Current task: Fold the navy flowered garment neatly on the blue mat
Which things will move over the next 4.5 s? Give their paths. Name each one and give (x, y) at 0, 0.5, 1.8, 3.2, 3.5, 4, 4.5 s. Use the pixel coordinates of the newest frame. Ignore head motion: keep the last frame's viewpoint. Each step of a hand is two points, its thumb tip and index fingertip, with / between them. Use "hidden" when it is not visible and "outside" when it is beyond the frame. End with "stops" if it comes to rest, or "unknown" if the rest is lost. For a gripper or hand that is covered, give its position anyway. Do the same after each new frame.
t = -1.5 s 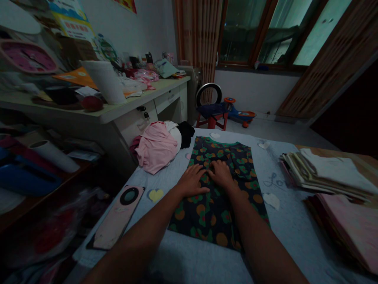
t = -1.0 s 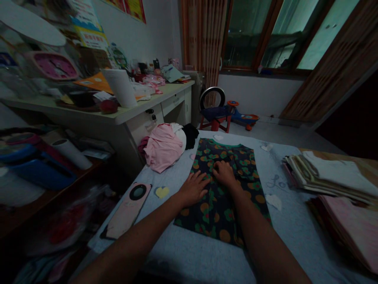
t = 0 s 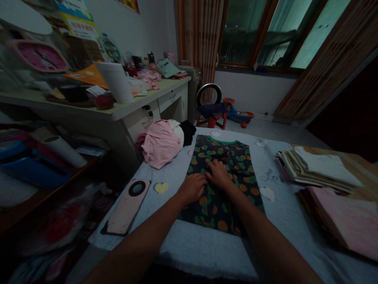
left hand: (203, 187)/(208, 185) (201, 193)/(204, 181) (197, 218)/(200, 200) (197, 195)/(198, 181) (198, 194)/(199, 183) (213, 166)/(212, 159) (215, 164)/(216, 161)
right hand: (207, 171)/(208, 167) (208, 174)/(208, 167) (209, 208)/(208, 208) (202, 176)/(198, 170) (203, 171)/(202, 167) (224, 145)/(222, 146) (223, 148)/(224, 148)

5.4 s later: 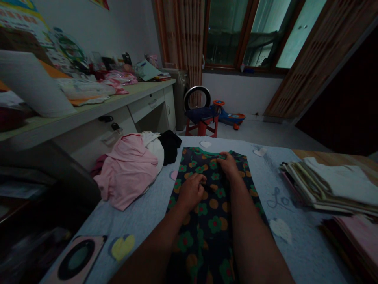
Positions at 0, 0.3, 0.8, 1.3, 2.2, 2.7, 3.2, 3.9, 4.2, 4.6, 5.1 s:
left hand: (199, 187)/(206, 183) (204, 189)/(206, 187) (207, 189)/(212, 187) (202, 186)/(209, 178) (200, 183)/(209, 171) (203, 180)/(203, 181) (202, 183)/(202, 185) (190, 181)/(191, 172) (188, 180)/(191, 171) (190, 178)/(189, 168) (191, 180)/(197, 178)
right hand: (218, 160)/(219, 155) (217, 160)/(218, 156) (218, 161)/(220, 155) (219, 161)/(220, 155) (220, 158)/(217, 155) (217, 158)/(216, 157) (221, 156)/(219, 155) (205, 153)/(204, 151) (201, 151)/(201, 152) (197, 152)/(196, 152) (204, 156)/(203, 156)

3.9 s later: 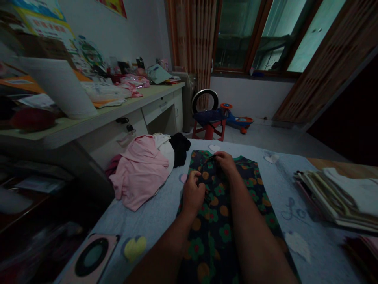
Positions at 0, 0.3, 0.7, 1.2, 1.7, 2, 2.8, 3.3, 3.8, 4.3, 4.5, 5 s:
left hand: (200, 185)/(201, 176) (198, 184)/(201, 175) (200, 182)/(199, 172) (201, 184)/(207, 182) (200, 186)/(202, 175) (200, 188)/(200, 176) (212, 196)/(212, 177) (200, 182)/(200, 177) (198, 182)/(203, 177) (200, 184)/(203, 178) (214, 193)/(210, 187) (198, 197)/(210, 186)
right hand: (215, 157)/(214, 155) (211, 155)/(210, 155) (206, 156)/(205, 156) (213, 160)/(212, 160) (209, 158)/(209, 157) (209, 157)/(208, 157) (211, 157)/(209, 155) (213, 158)/(209, 154) (210, 157)/(208, 154) (210, 160)/(209, 154) stops

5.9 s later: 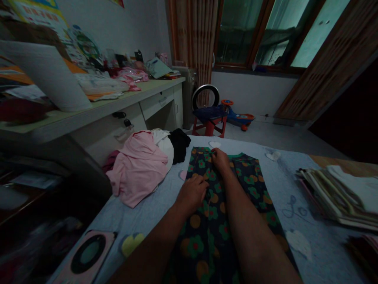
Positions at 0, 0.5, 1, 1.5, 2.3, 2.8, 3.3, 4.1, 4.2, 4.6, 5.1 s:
navy flowered garment: (224, 206) (224, 207) (224, 207) (223, 205) (221, 211) (222, 215) stops
left hand: (204, 188)/(208, 188) (201, 186)/(208, 181) (204, 184)/(202, 175) (201, 184)/(198, 173) (197, 186)/(208, 178) (199, 182)/(207, 177) (202, 184)/(208, 182) (202, 188)/(211, 183) stops
right hand: (214, 155)/(211, 152) (212, 153)/(210, 151) (201, 162)/(199, 154) (194, 158)/(192, 151) (210, 175)/(209, 178) (211, 191)/(211, 190) (212, 189)/(211, 191) (210, 194)/(210, 191) (210, 194)/(211, 191) (210, 196)/(211, 196) (210, 191)/(210, 194)

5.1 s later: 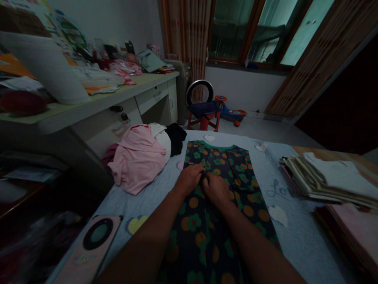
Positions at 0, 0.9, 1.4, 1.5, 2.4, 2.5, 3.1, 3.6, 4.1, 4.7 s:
left hand: (199, 174)/(206, 172) (193, 171)/(199, 169) (193, 172)/(198, 172) (195, 170)/(198, 173) (195, 167)/(193, 163) (197, 166)/(196, 162) (199, 165)/(204, 163) (201, 166)/(206, 162) (199, 159)/(204, 150) (196, 157)/(202, 149)
right hand: (205, 178)/(205, 181) (203, 176)/(206, 177) (206, 178)/(205, 175) (206, 178)/(204, 175) (205, 179)/(198, 175) stops

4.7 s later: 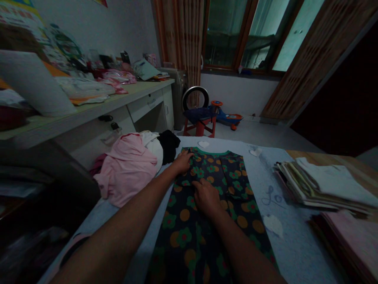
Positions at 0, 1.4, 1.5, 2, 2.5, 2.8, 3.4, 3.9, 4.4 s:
left hand: (189, 165)/(196, 156) (195, 159)/(199, 155) (195, 164)/(198, 159) (195, 176)/(195, 167) (194, 183)/(196, 174) (197, 188)/(198, 177) (190, 183)/(190, 184) (187, 183)/(188, 181) (188, 184)/(188, 186)
right hand: (198, 189)/(192, 183) (197, 188)/(194, 188) (198, 187)/(194, 187) (202, 184)/(199, 187) (199, 192)/(201, 194) (204, 183)/(201, 188) (188, 167)/(191, 158) (183, 162)/(184, 154) (180, 160)/(179, 153)

